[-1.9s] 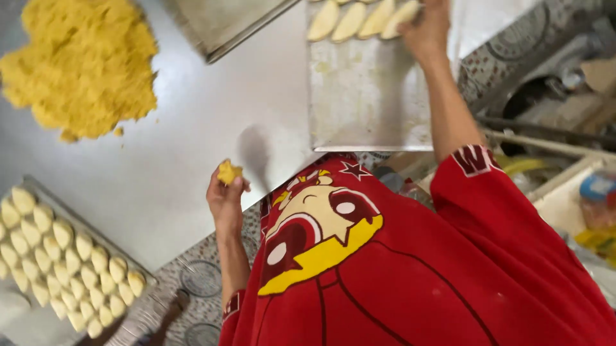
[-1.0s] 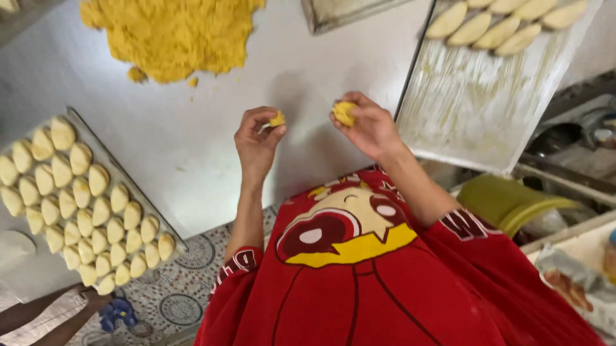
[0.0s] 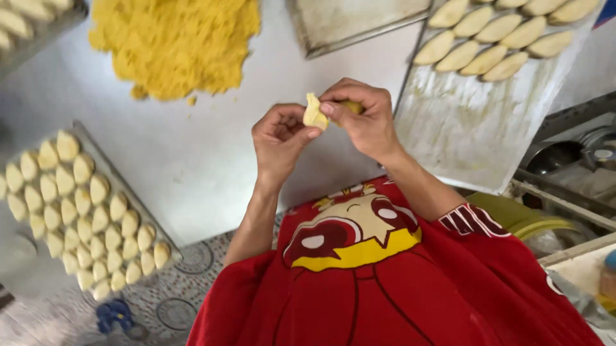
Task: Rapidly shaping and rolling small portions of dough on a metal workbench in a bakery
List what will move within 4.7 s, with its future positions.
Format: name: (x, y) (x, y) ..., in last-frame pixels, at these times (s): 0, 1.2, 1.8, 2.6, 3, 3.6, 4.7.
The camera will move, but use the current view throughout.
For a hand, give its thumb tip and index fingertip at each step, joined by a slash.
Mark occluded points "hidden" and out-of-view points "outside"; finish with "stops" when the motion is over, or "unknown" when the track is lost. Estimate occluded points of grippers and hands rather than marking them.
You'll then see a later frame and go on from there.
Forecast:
pale pastry dough piece: (314, 112) (325, 172) (294, 197) (322, 166) (323, 167) (323, 168) (440, 110)
small piece of yellow filling: (350, 107) (324, 181) hidden hidden hidden hidden hidden
left hand: (320, 130)/(306, 111) (315, 180)/(314, 163) (292, 187)/(310, 175) (338, 165)/(320, 137) (261, 217)/(210, 194) (355, 225)/(334, 194) (321, 209)/(305, 193)
right hand: (317, 107)/(319, 103) (323, 177)/(323, 162) (299, 196)/(306, 180) (320, 174)/(323, 160) (272, 181)/(278, 146) (341, 173)/(334, 171) (438, 112)/(449, 106)

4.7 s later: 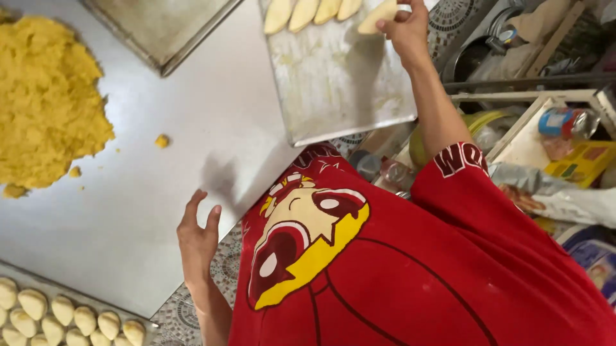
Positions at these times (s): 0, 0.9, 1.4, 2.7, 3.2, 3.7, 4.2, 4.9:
pale pastry dough piece: (378, 17) outside stops
log of yellow filling: hidden hidden hidden hidden hidden (155, 114) (128, 109) (170, 122)
oval lump of yellow filling: hidden hidden hidden hidden hidden (131, 185) (113, 147) (165, 181)
left hand: (217, 207)/(205, 192) (123, 144)/(108, 134) (13, 97)/(19, 100) (187, 176)/(173, 161) (167, 147)/(173, 150) (149, 177)/(122, 177) (132, 122)/(133, 131) (183, 159)/(185, 164)
right hand: (379, 21)/(393, 4) (181, 67)/(155, 40) (88, 124)/(58, 79) (200, 157)/(147, 140) (194, 137)/(172, 138) (175, 145)/(147, 89) (125, 134)/(129, 112) (159, 134)/(157, 114)

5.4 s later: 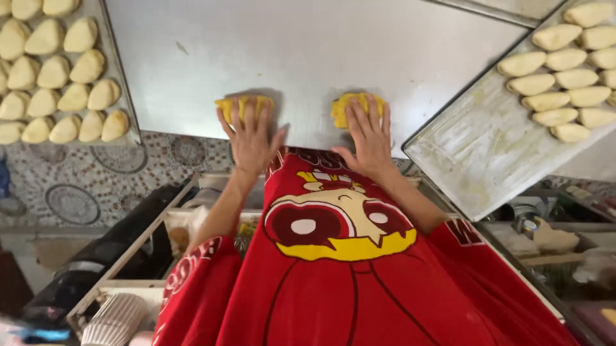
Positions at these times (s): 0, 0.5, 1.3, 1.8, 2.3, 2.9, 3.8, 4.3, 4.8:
pale pastry dough piece: hidden hidden hidden hidden hidden hidden hidden outside (345, 104)
log of yellow filling: (357, 110) (355, 105) (353, 98) (343, 136) (354, 77) (351, 112) (358, 66) stops
oval lump of yellow filling: (244, 108) (236, 10) (249, 14) stops
small piece of yellow filling: hidden hidden hidden hidden hidden hidden (515, 81) (480, 92) (372, 116)
left hand: (287, 130)/(272, 104) (285, 0)/(271, 3) (353, 98)/(357, 87) (344, 159)/(348, 135) (382, 69)/(379, 59) (369, 132)/(378, 115) outside outside (351, 104)/(350, 101)

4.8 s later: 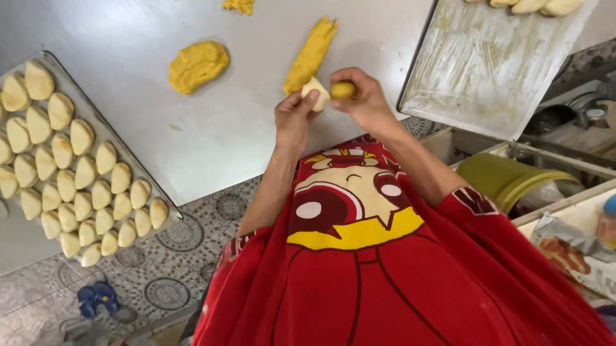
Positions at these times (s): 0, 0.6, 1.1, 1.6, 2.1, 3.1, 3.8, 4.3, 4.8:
pale pastry dough piece: (315, 94) (356, 103) (393, 91) (376, 100) (400, 117) hidden hidden (436, 50) (451, 19)
log of yellow filling: (310, 56) (310, 56) (310, 56) (310, 56) (310, 56) (310, 56) (310, 56) (305, 58) (316, 71)
small piece of yellow filling: (342, 90) (355, 116) (385, 98) (369, 108) hidden hidden hidden hidden hidden
left hand: (319, 90)/(318, 89) (353, 110)/(348, 95) (373, 100)/(366, 69) (357, 64)/(382, 74) (404, 105)/(409, 94) (358, 132)/(321, 101) (362, 126)/(357, 114) (337, 52)/(322, 28) (340, 68)/(333, 47)
right hand: (329, 104)/(335, 81) (354, 114)/(352, 95) (387, 99)/(395, 74) (363, 121)/(375, 89) (400, 118)/(403, 96) (330, 91)/(336, 59) (342, 97)/(345, 58) (429, 62)/(440, 44) (450, 24)/(464, 9)

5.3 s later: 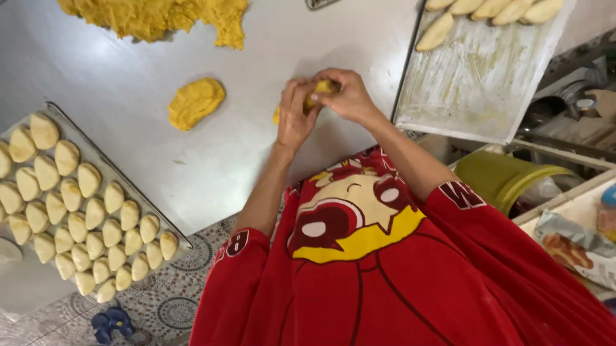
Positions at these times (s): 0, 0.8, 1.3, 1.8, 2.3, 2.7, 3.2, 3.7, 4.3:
pale pastry dough piece: hidden hidden (334, 48) (291, 128) (343, 127) (357, 117) (366, 125) (402, 125) hidden
log of yellow filling: (303, 100) (293, 90) stops
small piece of yellow filling: hidden (473, 38) (369, 38) (313, 121) (347, 136) (356, 122) (369, 133) hidden hidden
left hand: (324, 98)/(316, 84) outside (332, 67)/(308, 39) (287, 126)/(291, 127) (339, 132)/(332, 119) (347, 119)/(340, 103) (364, 109)/(381, 95) (428, 119)/(427, 116) (364, 159)/(315, 109)
right hand: (311, 95)/(311, 78) (464, 31)/(470, 35) (338, 49)/(336, 31) (304, 135)/(303, 111) (340, 135)/(337, 116) (353, 125)/(354, 96) (370, 136)/(376, 115) (409, 133)/(411, 110) (334, 112)/(327, 67)

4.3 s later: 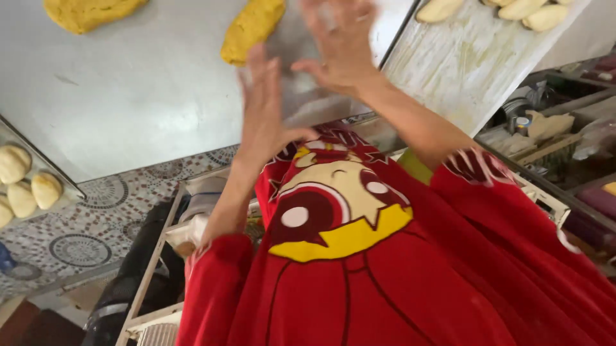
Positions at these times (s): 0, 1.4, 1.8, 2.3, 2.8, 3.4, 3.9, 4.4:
pale pastry dough piece: hidden (353, 79) (442, 25) (472, 9) stops
pale pastry dough piece: hidden hidden hidden hidden hidden hidden outside (239, 64)
log of yellow filling: (252, 28) (266, 12) (260, 39) (275, 62) (259, 9) outside stops
small piece of yellow filling: hidden hidden hidden hidden outside outside outside (274, 78)
left hand: (322, 138)/(276, 59) (279, 32)/(261, 1) outside (298, 79)/(290, 51) (295, 38)/outside outside outside (240, 62)/(241, 64)
right hand: (299, 70)/(303, 4) (352, 90)/(361, 71) (443, 25)/(470, 7) (283, 78)/(294, 37) (384, 10)/outside outside outside (257, 93)/(263, 62)

